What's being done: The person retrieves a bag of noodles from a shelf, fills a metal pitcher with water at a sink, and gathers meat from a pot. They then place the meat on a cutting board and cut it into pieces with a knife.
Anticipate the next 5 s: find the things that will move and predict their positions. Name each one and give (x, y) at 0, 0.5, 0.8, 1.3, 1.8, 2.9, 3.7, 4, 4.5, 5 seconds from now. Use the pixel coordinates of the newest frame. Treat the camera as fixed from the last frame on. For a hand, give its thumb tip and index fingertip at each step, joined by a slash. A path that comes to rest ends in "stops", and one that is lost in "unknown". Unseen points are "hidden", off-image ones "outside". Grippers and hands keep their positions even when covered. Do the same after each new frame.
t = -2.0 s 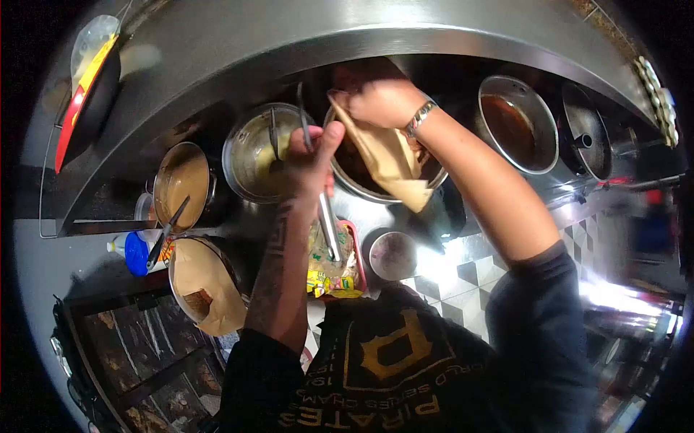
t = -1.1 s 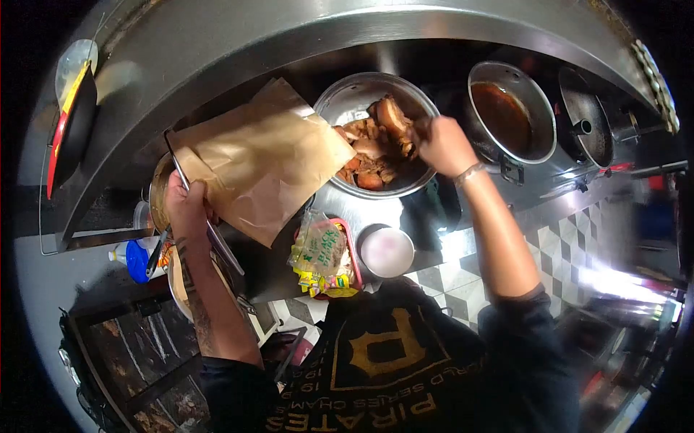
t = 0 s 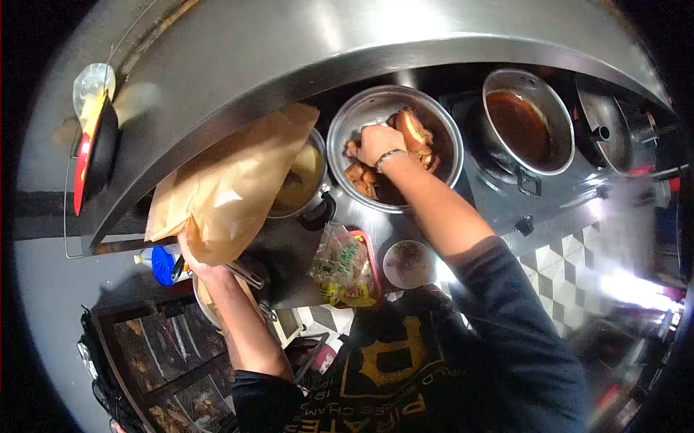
brown paper sheet: (233, 184) (268, 174) (279, 176) (355, 138) (412, 167) hidden hidden hidden hidden hidden
metal tongs: (241, 271) (265, 265) (275, 271) (320, 232) (313, 189) hidden hidden hidden hidden hidden
chunk of cooked pork: hidden hidden hidden (483, 222) (500, 240) outside outside outside outside outside
left hand: (184, 225)/(194, 207) (210, 220)/(227, 202) (224, 220)/(236, 201) (289, 173)/(296, 180) (334, 202)/(330, 197) (525, 337)/(542, 328) outside outside outside outside
right hand: (358, 148)/(370, 143) (353, 155)/(364, 142) (343, 151)/(344, 135) (487, 238)/(487, 233) (502, 254)/(503, 249) outside outside outside outside outside

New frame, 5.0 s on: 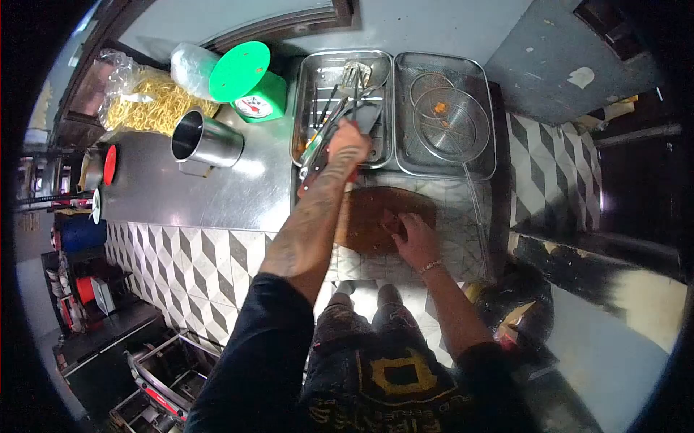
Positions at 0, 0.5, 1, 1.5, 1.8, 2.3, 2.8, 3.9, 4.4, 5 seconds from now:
red-handled knife: (354, 162) (360, 243) (364, 257) (365, 254) (371, 243) (363, 255) (363, 256) (368, 256) (371, 248) (366, 261)
left hand: (363, 135)/(345, 126) (343, 293)/(344, 261) (350, 300)/(353, 269) (348, 296)/(355, 265) (354, 278)/(363, 250) (343, 296)/(350, 270) (345, 298)/(349, 271) (351, 295)/(358, 267) (356, 287)/(362, 260) (349, 301)/(354, 273)

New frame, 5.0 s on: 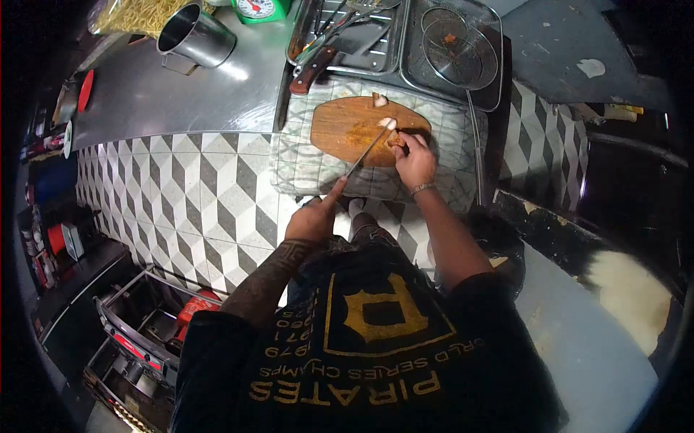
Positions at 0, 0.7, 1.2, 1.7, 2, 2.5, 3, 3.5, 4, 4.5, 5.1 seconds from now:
red-handled knife: (354, 169) (364, 160) (368, 160) (360, 161) (354, 164) (358, 168) (349, 165) (364, 173) (364, 173) (375, 163) (372, 172)
left hand: (331, 212)/(341, 178) (340, 201)/(353, 171) (346, 202)/(361, 169) (335, 205)/(347, 175) (333, 207)/(342, 175) (337, 211)/(342, 181) (329, 211)/(333, 181) (343, 219)/(350, 187) (342, 220)/(348, 188) (355, 208)/(361, 176) (353, 217)/(361, 184)
right hand: (398, 147)/(403, 135) (404, 149)/(410, 135) (404, 147)/(410, 135) (409, 153)/(415, 141) (405, 153)/(405, 140) stops

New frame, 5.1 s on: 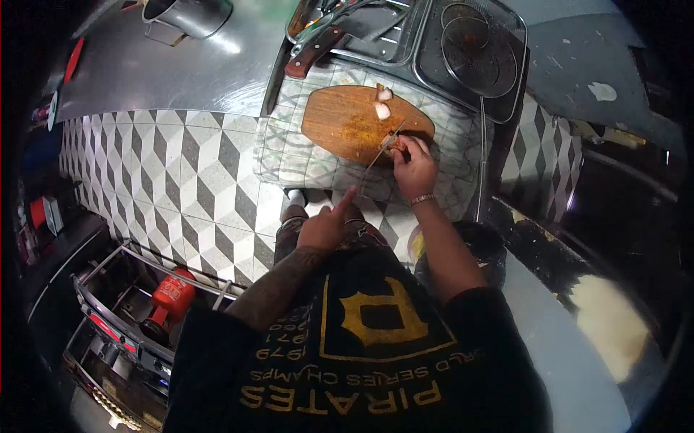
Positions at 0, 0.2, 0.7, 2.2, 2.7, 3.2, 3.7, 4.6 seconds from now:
chunk of cooked pork: (397, 144) (395, 148) (398, 150) (441, 73) stops
red-handled knife: (367, 172) (381, 151) (387, 147) (300, 147) (319, 153) (333, 161) (337, 160) (326, 160)
small pork slice: (384, 93) (384, 93) (384, 93) (381, 94) (361, 122) (359, 122) (362, 119) (364, 116)
small pork slice: (382, 110) (382, 110) (382, 110) (375, 107) (356, 124) (354, 124) (350, 120) (325, 116)
left hand: (341, 220)/(354, 185) (353, 197)/(368, 161) (358, 189)/(371, 158) (281, 203)/(280, 170) (303, 204)/(302, 169) (316, 211)/(317, 174) (323, 212)/(323, 179) (310, 209)/(311, 178)
right hand: (397, 150)/(403, 137) (396, 156)/(400, 142) (401, 160)/(408, 146) (379, 116)/(372, 96) (366, 129)/(366, 116) (359, 128)/(363, 123) (364, 124)/(368, 120) (371, 119)/(370, 111)

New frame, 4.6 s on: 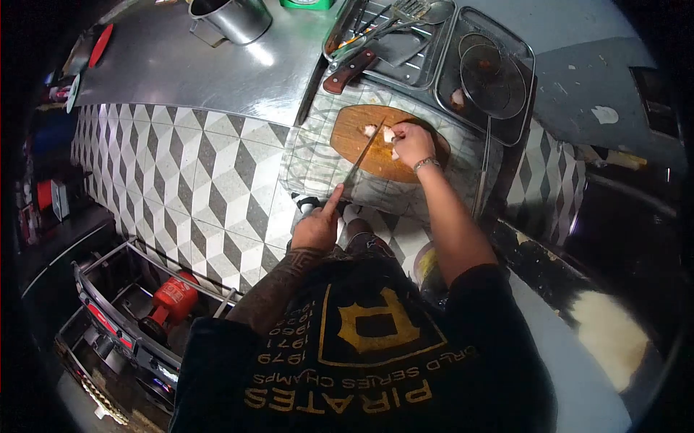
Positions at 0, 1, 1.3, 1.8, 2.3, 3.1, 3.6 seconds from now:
red-handled knife: (354, 171) (342, 159) (364, 142) (338, 162) (356, 178) (369, 164) (367, 176)
small pork slice: (388, 134) (373, 138) stops
small pork slice: (395, 155) hidden hidden (384, 152) stops
left hand: (335, 216)/(339, 186) (303, 194)/(325, 171) (328, 174)/(348, 149) (313, 204)/(322, 175) (332, 226)/(337, 193) (341, 202)/(353, 174) (341, 224)/(347, 193)
right hand: (395, 137)/(394, 130) (374, 152)/(385, 146) (377, 153)/(386, 146) (395, 156)/(399, 146) (387, 168)/(389, 163) (388, 164)/(391, 162) (391, 172)/(392, 167)

